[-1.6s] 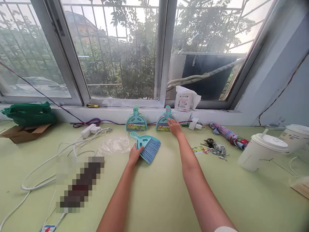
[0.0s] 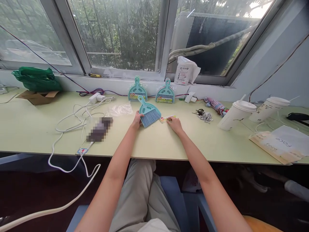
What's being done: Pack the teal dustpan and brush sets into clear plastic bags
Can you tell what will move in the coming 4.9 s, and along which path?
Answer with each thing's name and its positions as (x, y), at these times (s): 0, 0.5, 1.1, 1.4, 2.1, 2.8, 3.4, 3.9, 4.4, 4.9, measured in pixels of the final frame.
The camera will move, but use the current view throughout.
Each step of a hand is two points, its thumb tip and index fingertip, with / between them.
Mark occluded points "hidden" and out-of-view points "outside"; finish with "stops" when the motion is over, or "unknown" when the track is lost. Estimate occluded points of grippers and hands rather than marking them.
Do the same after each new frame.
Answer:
teal dustpan and brush set: (149, 113) (150, 113) (154, 111) (156, 113) (162, 114) (163, 118) (158, 119) (160, 114) (163, 110) (165, 108)
colorful paper label: (165, 120) (168, 118) (158, 116) (159, 117) (164, 116) (166, 119) (161, 121) (162, 116) (165, 113) (166, 112)
clear plastic bag: (121, 110) (121, 110) (121, 110) (121, 110) (126, 111) (136, 117) (136, 113) (147, 103) (158, 103) (161, 104)
left hand: (144, 116)/(142, 112) (147, 115)/(144, 110) (154, 117)/(149, 112) (155, 119)/(152, 111) (139, 118)/(140, 116) (145, 121)/(145, 119) (144, 113)/(146, 115) (145, 107)/(146, 107) (159, 113)/(160, 112) (163, 117)/(161, 112)
right hand: (167, 121)/(166, 119) (169, 116)/(169, 116) (154, 120)/(155, 114) (165, 115)/(172, 111) (167, 115)/(170, 114) (169, 117)/(171, 114) (163, 118)/(165, 115) (166, 115)/(168, 114) (170, 113)/(171, 111) (171, 112)/(173, 111)

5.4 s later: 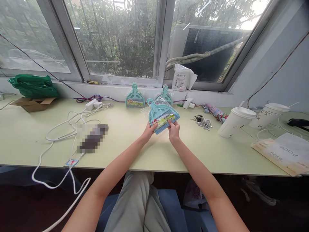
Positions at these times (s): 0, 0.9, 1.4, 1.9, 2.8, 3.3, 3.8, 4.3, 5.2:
teal dustpan and brush set: (162, 116) (149, 115) (154, 121) (159, 118) (155, 114) (136, 104) (134, 98) stops
colorful paper label: (164, 120) (151, 118) (155, 125) (159, 122) (155, 119) (136, 109) (133, 104) stops
clear plastic bag: (159, 113) (148, 115) (152, 121) (159, 116) (155, 113) (136, 103) (133, 98) stops
left hand: (159, 123)/(156, 119) (144, 120)/(144, 117) (149, 125)/(150, 123) (153, 124)/(150, 115) (143, 121)/(138, 112) (127, 110)/(126, 108) (126, 104)/(125, 102) (127, 103)/(124, 101) (131, 104)/(130, 101)
right hand: (169, 119)/(170, 118) (168, 122)/(166, 115) (166, 122)/(164, 123) (167, 123)/(169, 118) (162, 121)/(165, 118) (145, 109)/(145, 105) (142, 104)/(144, 97) (144, 101)/(147, 95) (173, 104)/(171, 104)

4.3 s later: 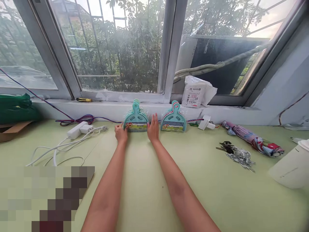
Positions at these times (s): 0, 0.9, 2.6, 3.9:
teal dustpan: (173, 120) (174, 125) (168, 150) (175, 167)
teal brush with blue bristles: (173, 120) (174, 125) (168, 150) (175, 167)
colorful paper label: (172, 128) (174, 133) (175, 159) (186, 171)
clear plastic bag: (173, 119) (174, 123) (167, 150) (158, 172)
left hand: (127, 126)/(123, 123) (132, 130)/(131, 126) (153, 159)/(157, 159) (148, 162)/(148, 166)
right hand: (150, 123)/(154, 115) (191, 129)/(188, 127) (177, 162)/(179, 159) (193, 174)/(189, 162)

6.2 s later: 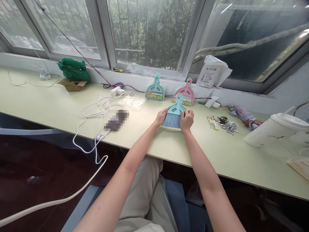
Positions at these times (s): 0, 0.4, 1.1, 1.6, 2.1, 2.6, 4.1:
teal dustpan: (175, 115) (175, 112) (165, 116) (165, 116) (165, 117) (168, 119) (177, 124)
teal brush with blue bristles: (175, 116) (174, 113) (187, 125) (187, 125) (186, 125) (187, 124) (178, 124)
right hand: (184, 111)/(181, 114) (180, 110)/(180, 112) (194, 117)/(193, 117) (191, 118)/(188, 119) (185, 118)/(186, 119) (187, 118)/(188, 117) (175, 117)/(176, 116)

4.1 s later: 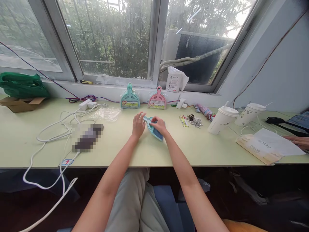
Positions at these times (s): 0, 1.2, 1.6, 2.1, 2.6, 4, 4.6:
teal dustpan: (154, 130) (141, 119) (137, 118) (138, 119) (139, 120) (145, 117) (150, 116)
teal brush with blue bristles: (155, 130) (141, 120) (138, 119) (138, 119) (140, 120) (145, 117) (150, 116)
colorful paper label: (184, 121) hidden (151, 121) (155, 124) (155, 119) (149, 120) (153, 119)
left hand: (145, 122)/(147, 116) (138, 120)/(136, 119) (136, 119)/(132, 117) (136, 119)/(132, 117) (137, 119)/(133, 118) (145, 122)/(142, 116) (127, 123)/(123, 117)

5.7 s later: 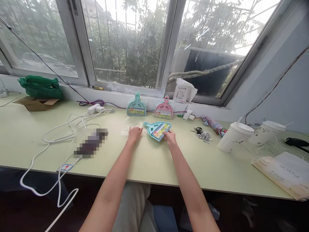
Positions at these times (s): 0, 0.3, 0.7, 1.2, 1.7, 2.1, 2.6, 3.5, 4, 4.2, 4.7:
teal dustpan: (158, 130) (155, 131) (151, 131) (150, 127) (156, 122) (157, 121) (153, 120) (158, 120) (158, 118) (161, 119) (154, 120)
teal brush with blue bristles: (158, 130) (155, 131) (151, 131) (150, 127) (156, 122) (157, 121) (153, 120) (158, 120) (158, 118) (161, 119) (154, 120)
colorful paper label: (162, 131) (159, 132) (156, 131) (154, 129) (158, 125) (159, 124) (155, 125) (160, 124) (160, 124) (162, 125) (156, 124)
clear plastic bag: (132, 127) (128, 129) (125, 126) (139, 121) (149, 116) (149, 117) (145, 116) (153, 117) (154, 114) (157, 117) (148, 120)
left hand: (143, 128)/(142, 132) (139, 131)/(138, 126) (133, 128)/(136, 123) (146, 126)/(147, 122) (151, 124)/(152, 123) (151, 124)/(152, 122) (149, 124)/(147, 125) (154, 131)/(157, 125) unknown
right hand: (162, 132)/(165, 129) (160, 133)/(162, 129) (157, 132)/(158, 128) (154, 130)/(156, 128) (158, 128)/(161, 126) (158, 127)/(162, 125) (153, 128)/(159, 124) (157, 128)/(161, 124) (160, 126)/(162, 123) (161, 126)/(164, 123) (157, 127)/(159, 124)

